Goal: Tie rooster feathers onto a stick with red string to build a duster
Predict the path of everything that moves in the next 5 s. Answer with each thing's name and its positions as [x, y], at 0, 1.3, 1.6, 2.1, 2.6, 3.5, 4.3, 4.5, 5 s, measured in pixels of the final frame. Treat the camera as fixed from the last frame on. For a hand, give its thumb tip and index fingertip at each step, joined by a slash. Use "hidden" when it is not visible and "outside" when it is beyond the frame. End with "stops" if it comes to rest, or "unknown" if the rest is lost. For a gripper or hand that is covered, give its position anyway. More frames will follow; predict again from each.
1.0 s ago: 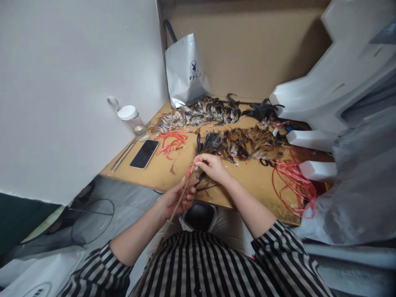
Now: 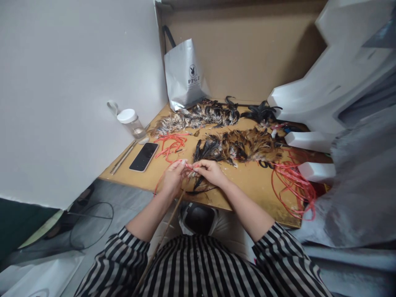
length of red string: [184, 167] [189, 170] [189, 169] [190, 169] [190, 170] stops
left hand: [187, 161]/[188, 161] [196, 172]/[197, 173] [192, 171]/[194, 172] [190, 170]/[191, 171] [190, 170]/[189, 170] [187, 175]/[188, 175] [189, 173]/[192, 174] stops

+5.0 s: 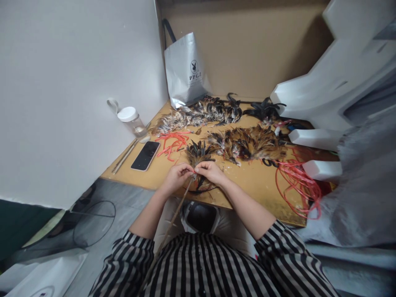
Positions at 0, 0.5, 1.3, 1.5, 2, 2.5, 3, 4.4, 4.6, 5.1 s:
length of red string: [194, 172] [193, 171] [193, 170] [193, 170] [192, 170] [190, 167] [198, 164] [196, 168] [196, 163] [195, 160]
left hand: [194, 173]/[194, 173] [194, 173]/[194, 168] [193, 171]/[193, 170] [192, 171]/[193, 172] [188, 172]/[189, 175] [185, 168]/[182, 174] [187, 172]/[185, 178] [192, 170]/[191, 178] [197, 172]/[192, 180] [190, 164]/[190, 172]
right hand: [194, 170]/[194, 173] [194, 169]/[195, 172] [194, 171]/[196, 175] [195, 171]/[195, 173] [198, 168]/[199, 171] [196, 173]/[197, 175] [210, 155]/[207, 154] [203, 165]/[201, 168] [206, 162]/[204, 164] [203, 161]/[200, 164]

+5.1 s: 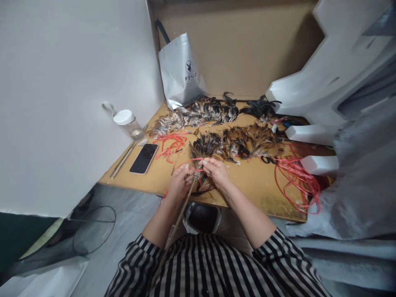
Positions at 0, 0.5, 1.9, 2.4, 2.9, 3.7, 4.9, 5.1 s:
stick with dark rooster feathers: [197, 172] [196, 170] [225, 152] [226, 158] [221, 155] [202, 142] [208, 145] [209, 147]
length of red string: [194, 161] [193, 163] [201, 197] [210, 197] [213, 188] [231, 154] [214, 176] [212, 175]
left hand: [189, 165]/[190, 173] [186, 168]/[189, 176] [194, 208]/[183, 186] [195, 182]/[198, 174] [222, 157]/[221, 160] [201, 145]/[206, 145] [206, 143]/[211, 148] [211, 147]/[211, 151]
right hand: [203, 161]/[200, 165] [203, 165]/[199, 167] [226, 155]/[222, 155] [230, 159]/[224, 163] [223, 156]/[227, 161] [237, 155]/[237, 158] [215, 148]/[215, 151] [213, 147]/[214, 151]

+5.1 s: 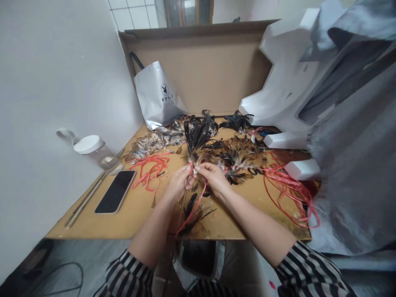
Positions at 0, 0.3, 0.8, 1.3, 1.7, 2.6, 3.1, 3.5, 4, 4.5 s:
stick with dark rooster feathers: [192, 167] [193, 168] [193, 168] [183, 163] [184, 164] [188, 169] [189, 179] [184, 176] [190, 171] [196, 171]
length of red string: [199, 200] [199, 202] [199, 202] [195, 211] [187, 208] [195, 188] [196, 217] [202, 200] [204, 211] [205, 204]
strung row of brown feathers: [233, 156] [234, 156] [234, 156] [232, 155] [231, 157] [251, 171] [296, 194] [261, 176] [260, 171] [262, 168]
left hand: [193, 167]/[195, 171] [193, 166]/[195, 172] [194, 168]/[195, 176] [186, 165]/[183, 170] [186, 165]/[182, 171] [192, 174]/[193, 171] [186, 189]/[190, 176] [186, 182]/[189, 176] [194, 175]/[196, 174] [198, 175]/[200, 169]
right hand: [196, 166]/[198, 171] [194, 169]/[199, 175] [193, 171]/[197, 174] [208, 165]/[212, 172] [198, 169]/[198, 160] [196, 189]/[190, 195] [203, 190]/[195, 196] [192, 191]/[189, 189] [196, 178]/[195, 180] [201, 174]/[199, 178]

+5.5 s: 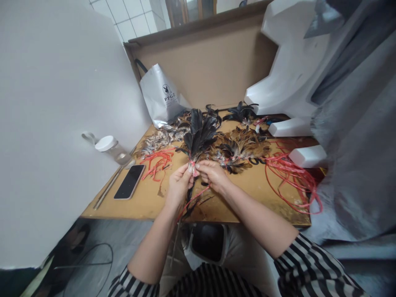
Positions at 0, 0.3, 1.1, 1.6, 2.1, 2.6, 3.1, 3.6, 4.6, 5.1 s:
stick with dark rooster feathers: [192, 164] [191, 165] [190, 169] [187, 168] [192, 164] [192, 164] [191, 164] [186, 155] [192, 161] [191, 163]
length of red string: [199, 194] [198, 196] [196, 199] [196, 199] [197, 199] [197, 198] [198, 196] [216, 164] [199, 189] [199, 191]
strung row of brown feathers: [238, 148] [237, 149] [236, 149] [235, 149] [237, 148] [236, 148] [233, 147] [230, 144] [226, 144] [227, 144]
left hand: [195, 167]/[197, 166] [195, 170]/[196, 172] [191, 172]/[198, 176] [191, 168]/[193, 178] [198, 172]/[200, 168] [194, 167]/[196, 170] [195, 168]/[195, 170] [187, 160]/[188, 157] [192, 166]/[192, 164] [193, 164]/[192, 164]
right hand: [195, 165]/[197, 169] [194, 165]/[196, 169] [194, 168]/[195, 171] [192, 168]/[193, 171] [194, 165]/[195, 168] [193, 167]/[194, 169] [193, 165]/[194, 170] [224, 159]/[224, 166] [199, 166]/[194, 164] [197, 169]/[191, 167]

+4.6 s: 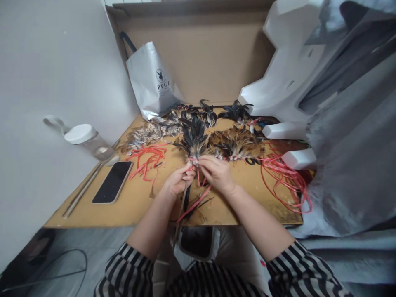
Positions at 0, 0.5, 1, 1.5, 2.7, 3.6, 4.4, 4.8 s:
length of red string: [202, 192] [200, 194] [203, 195] [223, 186] [210, 194] [202, 197] [199, 165] [199, 162]
strung row of brown feathers: [233, 144] [232, 144] [233, 144] [233, 144] [243, 143] [238, 144] [243, 145] [243, 145]
right hand: [202, 166]/[196, 164] [198, 169]/[191, 167] [199, 168]/[192, 166] [207, 159]/[205, 161] [198, 163]/[201, 163] [197, 165]/[197, 168] [201, 169]/[202, 175] [201, 167]/[200, 172]

